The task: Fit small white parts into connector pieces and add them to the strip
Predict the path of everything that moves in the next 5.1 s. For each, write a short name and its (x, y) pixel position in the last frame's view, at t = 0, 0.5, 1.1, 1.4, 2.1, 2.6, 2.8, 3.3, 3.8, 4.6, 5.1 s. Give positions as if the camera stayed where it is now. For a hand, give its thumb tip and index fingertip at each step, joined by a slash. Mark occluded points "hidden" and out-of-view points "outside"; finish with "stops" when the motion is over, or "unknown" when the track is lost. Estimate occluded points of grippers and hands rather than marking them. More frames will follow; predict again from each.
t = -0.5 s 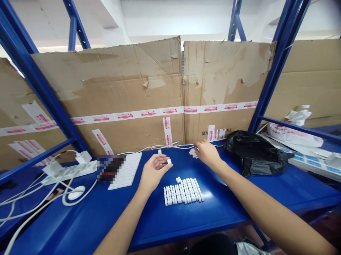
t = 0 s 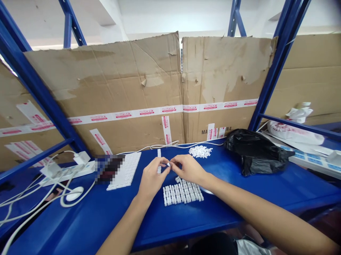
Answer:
white connector piece: (169, 164) (167, 162) (160, 179) (160, 178) hidden hidden hidden hidden hidden hidden hidden
strip of white connectors: (159, 156) (159, 156) (159, 156) (159, 156) (157, 160) (157, 157) (157, 157) (157, 158) (157, 159) (133, 165) (133, 164)
left hand: (170, 167)/(169, 164) (170, 164)/(166, 163) (161, 180)/(153, 176) (163, 179)/(155, 172) (161, 179)/(154, 173) (160, 178)/(154, 173) (160, 178)/(154, 174) (160, 179)/(154, 174) (158, 180)/(153, 175) (133, 184)/(126, 179) (133, 182)/(127, 177)
right hand: (173, 164)/(171, 168) (188, 153)/(187, 157) (184, 157)/(184, 157) (181, 159)/(182, 159) (164, 150)/(158, 149) (163, 149)/(156, 147) (163, 150)/(155, 147) (162, 150)/(154, 150) (160, 151)/(151, 149) (142, 153)/(136, 150) (143, 153)/(137, 150)

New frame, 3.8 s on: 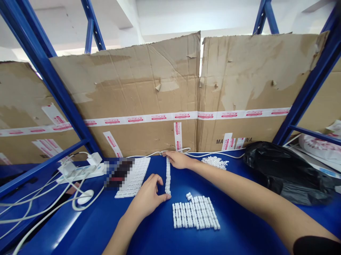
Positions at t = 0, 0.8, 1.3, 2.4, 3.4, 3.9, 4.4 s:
strip of white connectors: (168, 176) (138, 180) (138, 179) (136, 180) (134, 180) (134, 182) (133, 183)
left hand: (168, 195)/(162, 187) (141, 194)/(134, 188) (141, 193)/(135, 186) (140, 195)/(135, 186) (143, 168)/(150, 162) stops
right hand: (170, 159)/(161, 156) (151, 159)/(145, 155) (152, 158)/(147, 155) (153, 158)/(148, 155) (157, 161)/(149, 161) (157, 162)/(151, 163) unknown

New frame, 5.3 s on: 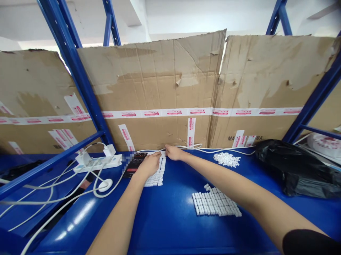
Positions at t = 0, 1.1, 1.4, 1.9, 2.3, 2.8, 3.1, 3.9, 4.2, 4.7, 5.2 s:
left hand: (158, 160)/(164, 155) (159, 160)/(165, 155) (159, 160)/(164, 155) (159, 160)/(163, 157) (158, 160)/(163, 153) (159, 186)/(162, 182) (161, 188)/(165, 187) (161, 183)/(165, 182) (160, 184)/(163, 178) (151, 190)/(156, 184) (155, 186)/(158, 179)
right hand: (168, 152)/(165, 151) (164, 160)/(160, 157) (163, 160)/(161, 156) (167, 170)/(164, 172) (168, 172)/(166, 170) (166, 171)/(164, 171) (167, 171)/(164, 173) (168, 167)/(164, 170) (167, 165)/(163, 167) (163, 187)/(162, 178) (172, 151)/(167, 151)

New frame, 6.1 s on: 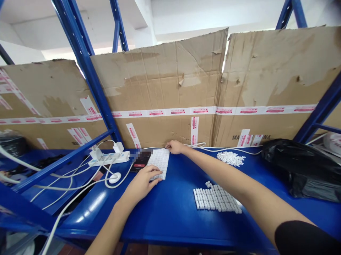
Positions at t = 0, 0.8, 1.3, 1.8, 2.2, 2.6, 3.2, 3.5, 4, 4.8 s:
left hand: (161, 178)/(164, 174) (161, 179)/(164, 179) (151, 171)/(154, 169) (151, 170)/(152, 168) (152, 182)/(151, 177) (153, 180)/(152, 176) (148, 180)/(148, 177) (146, 179)/(146, 175) (145, 180)/(144, 175) (160, 178)/(159, 173)
right hand: (171, 150)/(165, 149) (169, 151)/(165, 149) (165, 157)/(164, 156) (163, 159)/(162, 154) (163, 163)/(163, 156) (163, 164)/(163, 156) (162, 164)/(163, 157) (162, 164)/(163, 157) (163, 165)/(162, 158) (194, 168)/(188, 162)

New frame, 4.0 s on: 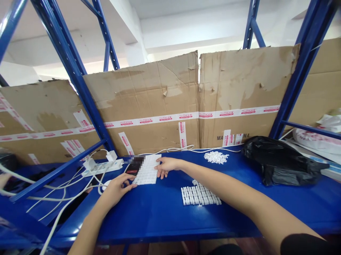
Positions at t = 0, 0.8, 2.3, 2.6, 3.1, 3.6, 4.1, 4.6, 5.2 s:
white connector piece: (195, 182) (195, 182) (196, 159) (195, 159) (195, 159) (192, 158) (197, 162) (189, 159) (183, 162)
left hand: (136, 184)/(136, 179) (148, 180)/(148, 176) (196, 159)/(196, 158) (195, 160)/(195, 158) (194, 159)/(195, 159) (196, 161)/(193, 157) (197, 164)/(199, 162) (191, 162)/(191, 157) (182, 157)/(185, 157)
right hand: (153, 169)/(154, 163) (180, 169)/(176, 164) (197, 161)/(194, 158) (197, 162)/(193, 158) (198, 161)/(195, 160) (216, 151)/(214, 152) (199, 162)/(198, 165) (214, 153)/(216, 157) (195, 179)/(195, 177)

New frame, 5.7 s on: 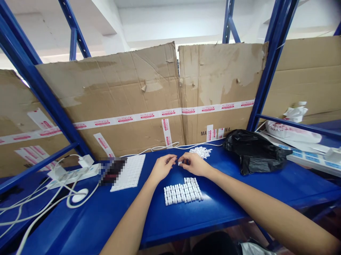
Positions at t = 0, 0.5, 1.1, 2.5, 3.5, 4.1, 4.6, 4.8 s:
white connector piece: (180, 163) (178, 158) (178, 158) (169, 152) (164, 162) hidden hidden hidden
white connector piece: hidden hidden hidden (186, 179) (186, 179) (184, 164) (179, 158) (179, 157)
left hand: (177, 158)/(179, 157) (178, 158)/(180, 157) (180, 159)/(179, 156) (172, 155)/(171, 151) (162, 160)/(165, 160) (171, 155)/(172, 156) (178, 158)/(180, 156) (178, 157)/(179, 158)
right hand: (182, 164)/(179, 164) (182, 160)/(178, 159) (195, 148)/(194, 150) (197, 148)/(198, 151) (183, 174)/(184, 172) (182, 169)/(180, 165) (182, 159)/(178, 156) (182, 159)/(179, 159)

